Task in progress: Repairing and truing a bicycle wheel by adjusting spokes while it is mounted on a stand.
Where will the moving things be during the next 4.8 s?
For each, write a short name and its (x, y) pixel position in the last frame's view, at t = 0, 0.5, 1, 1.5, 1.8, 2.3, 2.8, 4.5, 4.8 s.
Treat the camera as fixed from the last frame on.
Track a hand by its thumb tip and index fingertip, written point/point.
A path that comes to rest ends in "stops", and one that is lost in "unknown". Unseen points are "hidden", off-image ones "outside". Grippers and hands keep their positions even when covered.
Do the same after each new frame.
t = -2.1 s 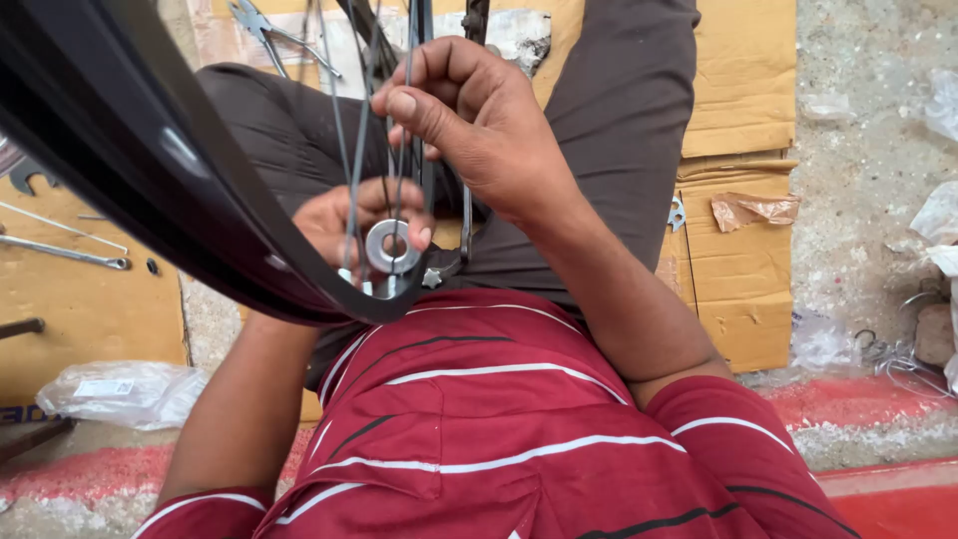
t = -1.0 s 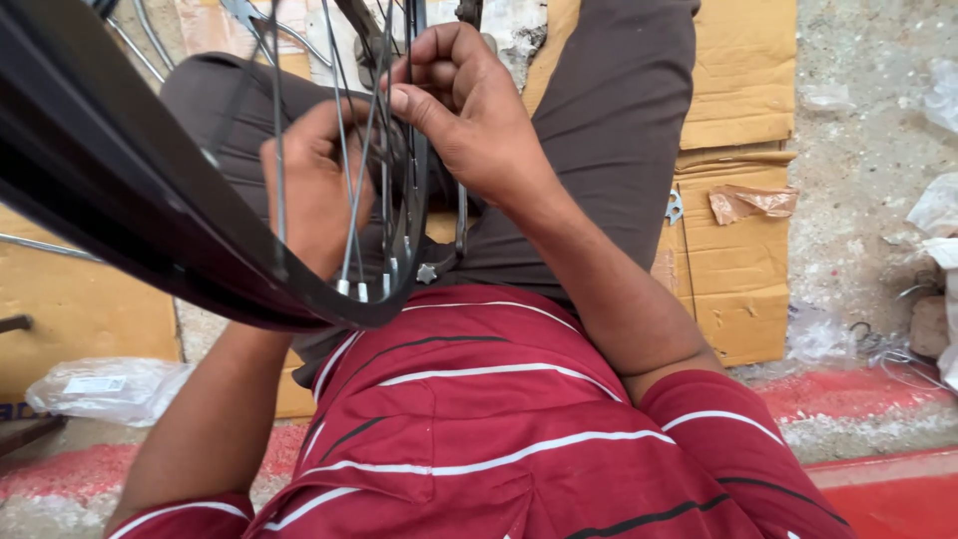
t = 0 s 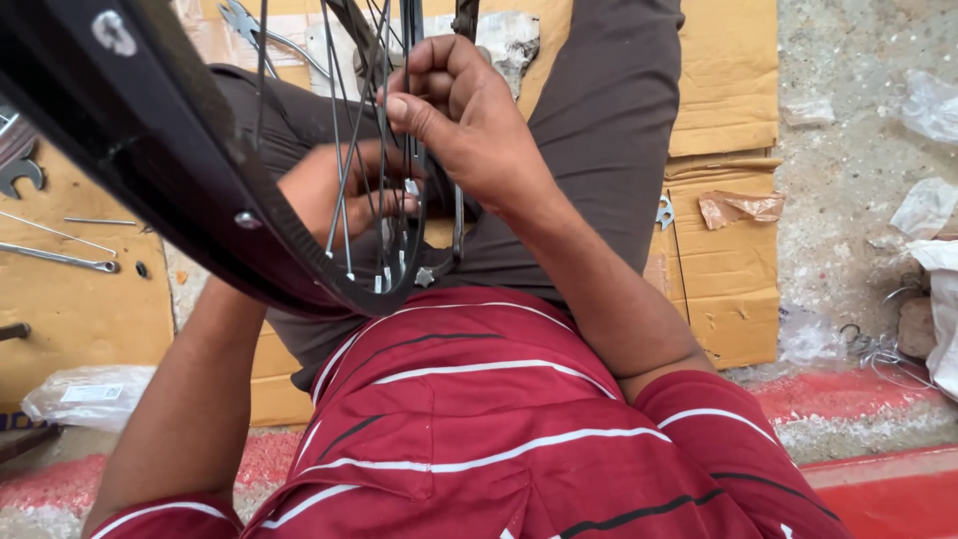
black-rimmed spoked bicycle wheel: (262, 127) (258, 120) (264, 110) (278, 96) outside outside outside (297, 59) (305, 77)
round silver spoke wrench: (410, 195) (404, 248) (421, 189) (404, 185) (419, 202) (410, 238) hidden hidden hidden
left hand: (416, 205)/(417, 183) (357, 240)/(436, 209) (397, 181)/(414, 172) (407, 191)/(391, 170) (411, 210)/(431, 186) (376, 238)/(424, 199) (416, 151)/(427, 129) outside (337, 92)/(340, 64)
right hand: (393, 104)/(408, 68) (399, 92)/(414, 52) (389, 91)/(411, 32) (399, 88)/(416, 32) (407, 99)/(417, 46) (413, 63)/(414, 26) (422, 93)/(410, 139) (440, 113)/(448, 92) (433, 114)/(436, 101)

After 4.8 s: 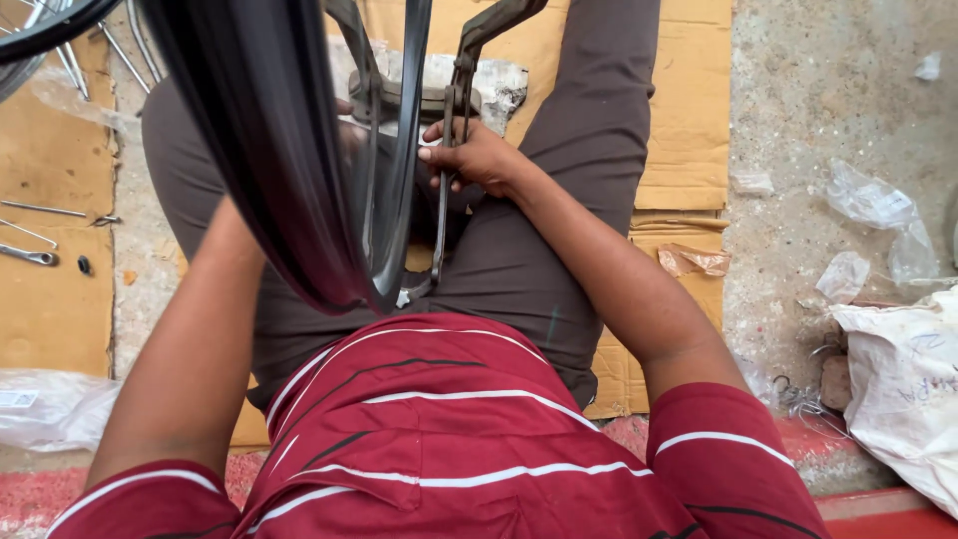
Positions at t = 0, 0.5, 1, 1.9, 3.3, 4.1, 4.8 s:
left hand: (338, 122)/(341, 97) (392, 150)/(382, 119) (382, 172)/(363, 133) (392, 267)/(389, 224) (392, 264)/(385, 221) (391, 260)/(385, 217) (368, 303)/(368, 279)

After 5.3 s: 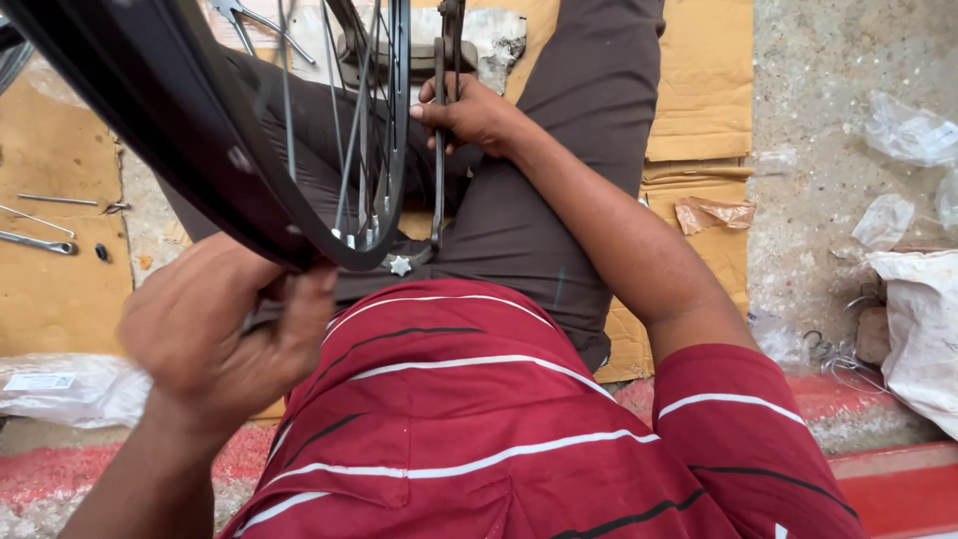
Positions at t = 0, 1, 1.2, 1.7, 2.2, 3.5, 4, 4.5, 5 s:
black-rimmed spoked bicycle wheel: (254, 97) (284, 78) (337, 44) outside outside outside outside outside outside
round silver spoke wrench: hidden hidden hidden (403, 124) (401, 162) outside outside outside outside
left hand: (328, 251)/(311, 249) (346, 146)/(369, 131) (359, 197)/(358, 189) (381, 137)/(401, 107) (391, 178)/(399, 152) outside outside outside outside
right hand: (414, 108)/(423, 104) (405, 190)/(397, 153) (411, 196)/(399, 152) (425, 192)/(417, 178) (417, 199)/(425, 196) outside outside (457, 92)/(479, 106) (443, 89)/(463, 65)

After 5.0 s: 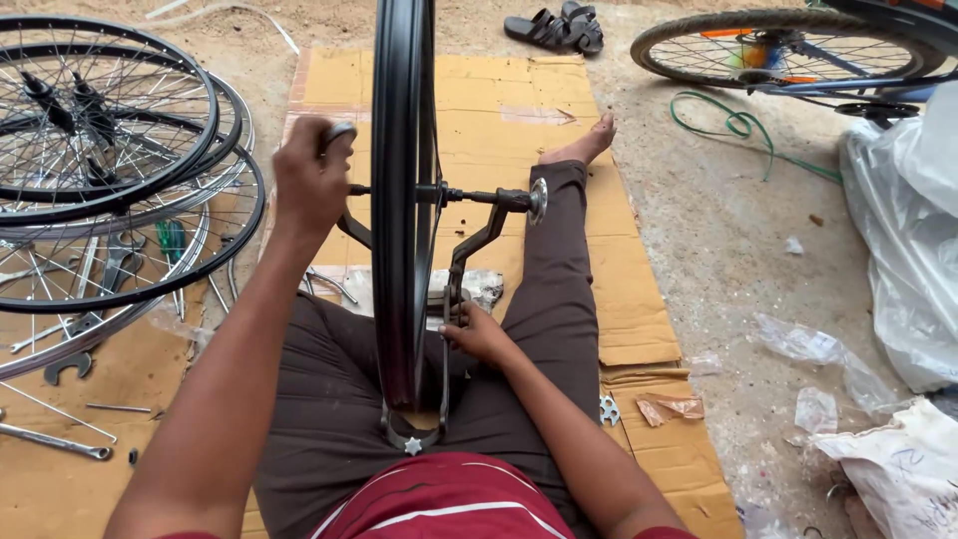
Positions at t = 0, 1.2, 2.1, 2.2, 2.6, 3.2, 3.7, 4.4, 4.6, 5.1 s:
black-rimmed spoked bicycle wheel: (407, 195) (350, 328) stops
left hand: (344, 137)/(333, 137) (400, 346)/(389, 332) (396, 346)/(375, 330) (391, 350)/(370, 327) (386, 396)/(380, 365) (385, 407)/(393, 376) (389, 406)/(396, 382) stops
right hand: (441, 326)/(455, 312) (421, 346)/(428, 336) (419, 349)/(431, 330) (414, 359)/(437, 321) stops

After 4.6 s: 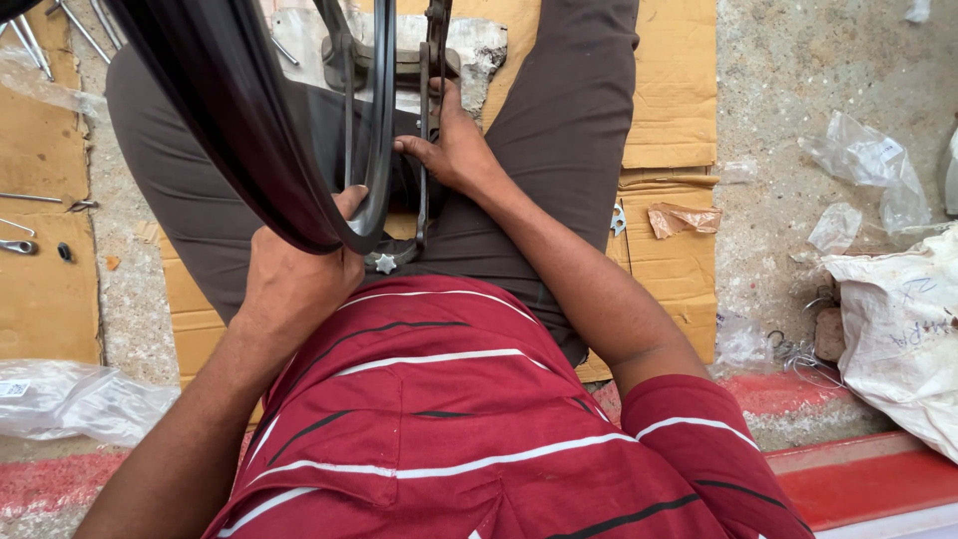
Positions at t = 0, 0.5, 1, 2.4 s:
black-rimmed spoked bicycle wheel: (269, 90) (272, 90) (266, 93) (296, 153)
left hand: (356, 223)/(362, 192) (359, 221)/(364, 196) (357, 226)/(363, 191) (355, 257)/(348, 248)

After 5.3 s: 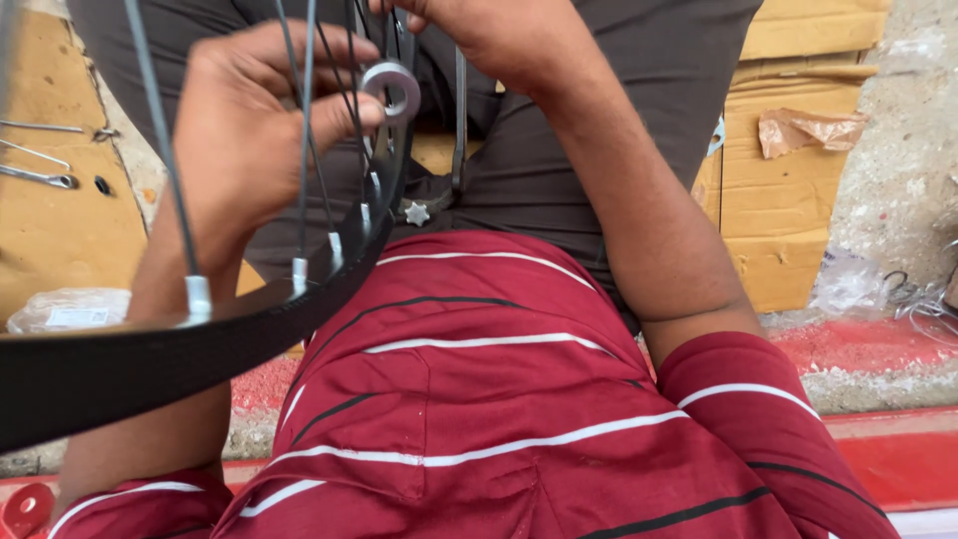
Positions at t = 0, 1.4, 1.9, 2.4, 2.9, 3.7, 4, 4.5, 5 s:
black-rimmed spoked bicycle wheel: (210, 210) (203, 144) (214, 113) outside outside outside outside outside outside
round silver spoke wrench: (389, 93) (421, 180) (445, 175) (448, 173) (434, 158) (442, 164) (427, 220) (431, 138) (402, 125)
left hand: (378, 98)/(371, 47) (458, 179)/(455, 128) (434, 181)/(472, 133) (456, 170)/(451, 159) (427, 140)/(433, 120) (500, 173)/(456, 133) (389, 222)/(466, 152) (416, 122)/(425, 117) (392, 128)/(398, 100)
right hand: outside/(391, 2) (412, 13)/(395, 12) (433, 30)/(423, 23) (438, 10)/outside (430, 25)/outside (440, 27)/(426, 11) (424, 37)/(402, 38) (405, 13)/outside (399, 15)/outside

